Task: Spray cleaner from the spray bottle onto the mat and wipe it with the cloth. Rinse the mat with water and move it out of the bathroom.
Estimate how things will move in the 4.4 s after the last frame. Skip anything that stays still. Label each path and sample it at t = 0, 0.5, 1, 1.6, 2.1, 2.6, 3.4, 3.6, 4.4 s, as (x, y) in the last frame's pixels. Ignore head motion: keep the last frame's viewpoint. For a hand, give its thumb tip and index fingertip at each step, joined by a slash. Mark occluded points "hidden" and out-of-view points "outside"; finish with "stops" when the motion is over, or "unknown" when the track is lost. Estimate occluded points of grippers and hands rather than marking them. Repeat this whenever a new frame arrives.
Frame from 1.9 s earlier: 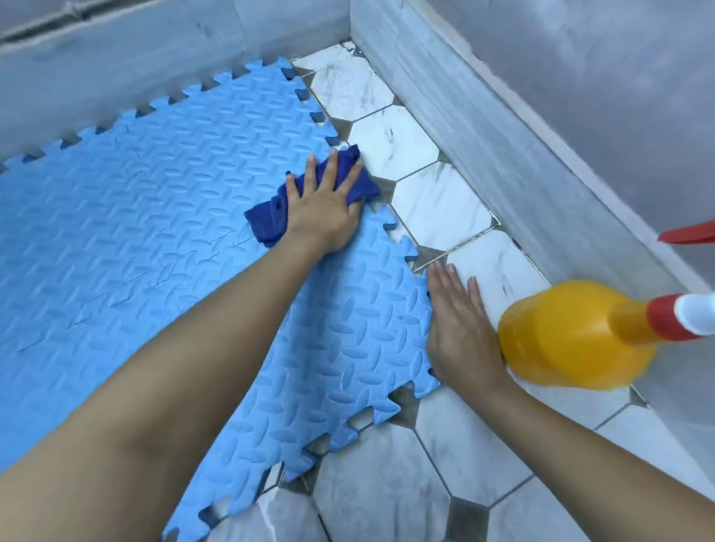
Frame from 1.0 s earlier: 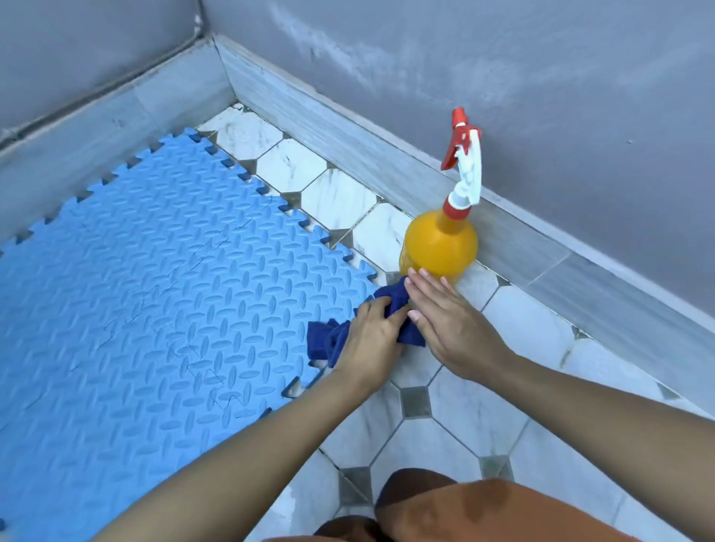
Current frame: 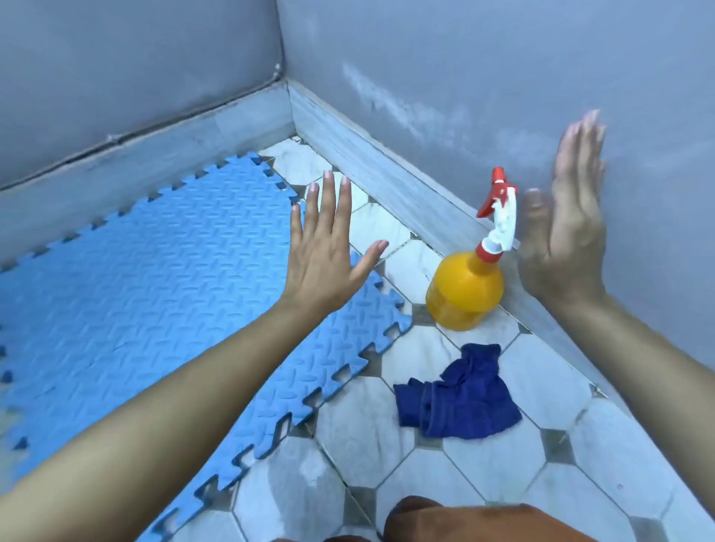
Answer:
blue foam puzzle mat: (168, 313) (168, 313) (186, 304) (94, 178) (85, 128) (89, 135) (118, 130) (128, 137) (72, 161)
left hand: (381, 238)/(341, 181) outside (29, 337)/outside outside outside outside outside outside outside
right hand: (539, 181)/(575, 134) (285, 170)/(299, 123) (257, 207)/(301, 204) (245, 74)/(273, 80) outside outside (192, 24)/outside (227, 34)/(261, 18) outside

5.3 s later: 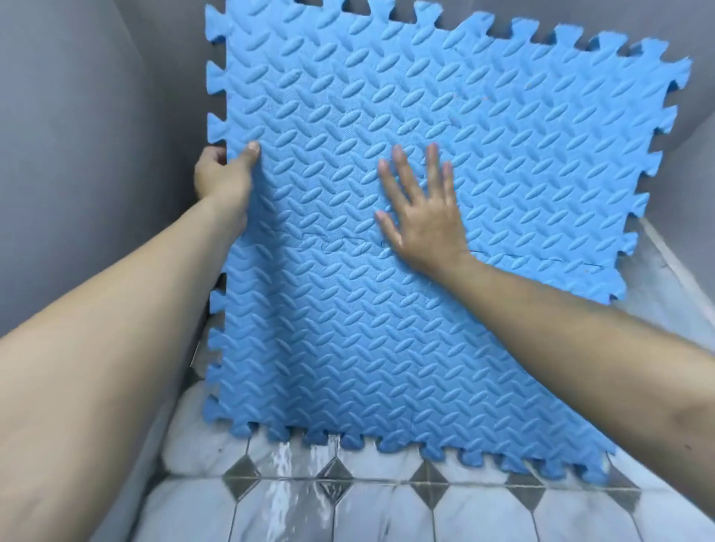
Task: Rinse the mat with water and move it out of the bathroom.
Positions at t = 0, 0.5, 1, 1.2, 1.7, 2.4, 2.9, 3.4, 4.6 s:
blue foam puzzle mat: (419, 246) (406, 250) (415, 256) (418, 252) (414, 252) (418, 247) (414, 270) (396, 304) (580, 388)
left hand: (255, 137)/(242, 153) (250, 143)/(226, 157) (261, 155)/(234, 169) (254, 149)/(228, 161) (252, 143)/(225, 157) (251, 135)/(224, 148) (248, 251)/(245, 246) (264, 290)/(194, 284) (371, 360)/(282, 314)
right hand: (378, 211)/(384, 164) (559, 283)/(575, 238) (479, 118)/(520, 73) (343, 219)/(325, 178) outside (534, 103)/(618, 42) (546, 301)/(612, 298) (570, 314)/(608, 334) outside

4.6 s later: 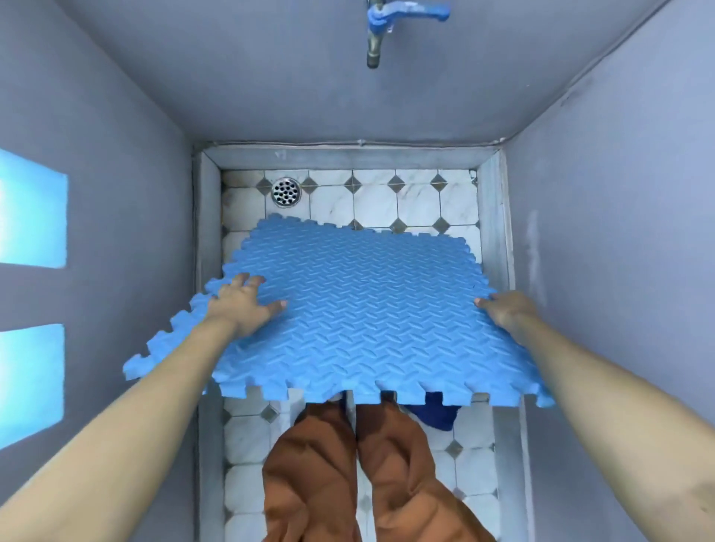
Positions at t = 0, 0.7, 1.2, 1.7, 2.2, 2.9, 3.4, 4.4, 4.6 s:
blue foam puzzle mat: (357, 296) (369, 296) (357, 291) (335, 334) (277, 528) outside outside outside outside
left hand: (289, 302)/(263, 278) (419, 378)/(427, 333) (399, 369)/(461, 329) (393, 444)/(451, 367) outside outside outside outside outside
right hand: (472, 298)/(489, 298) (509, 331)/(530, 319) (525, 347)/(550, 336) (598, 353)/(615, 338) (569, 511)/(587, 379) outside outside outside outside

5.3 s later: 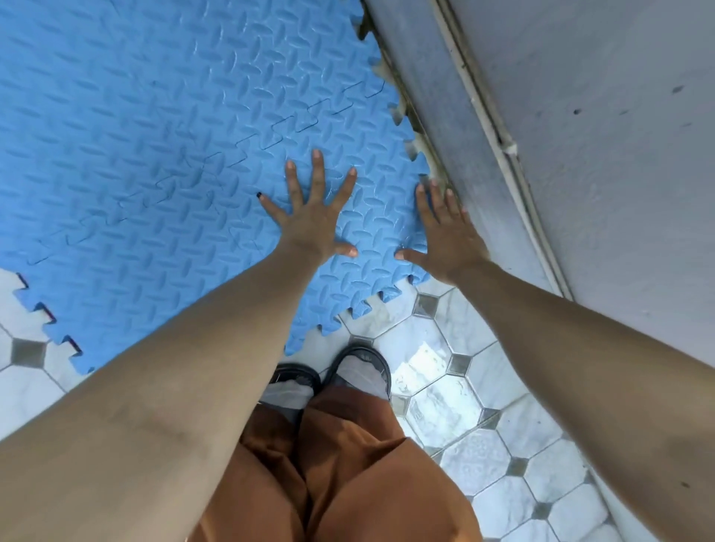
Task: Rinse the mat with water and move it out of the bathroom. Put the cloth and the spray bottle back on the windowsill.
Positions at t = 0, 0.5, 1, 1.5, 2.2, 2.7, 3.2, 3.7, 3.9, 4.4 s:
left hand: (358, 252)/(352, 167) (466, 309)/(465, 102) outside outside outside outside outside outside outside outside
right hand: (398, 251)/(425, 183) (494, 314)/(561, 241) outside outside outside outside outside outside outside outside

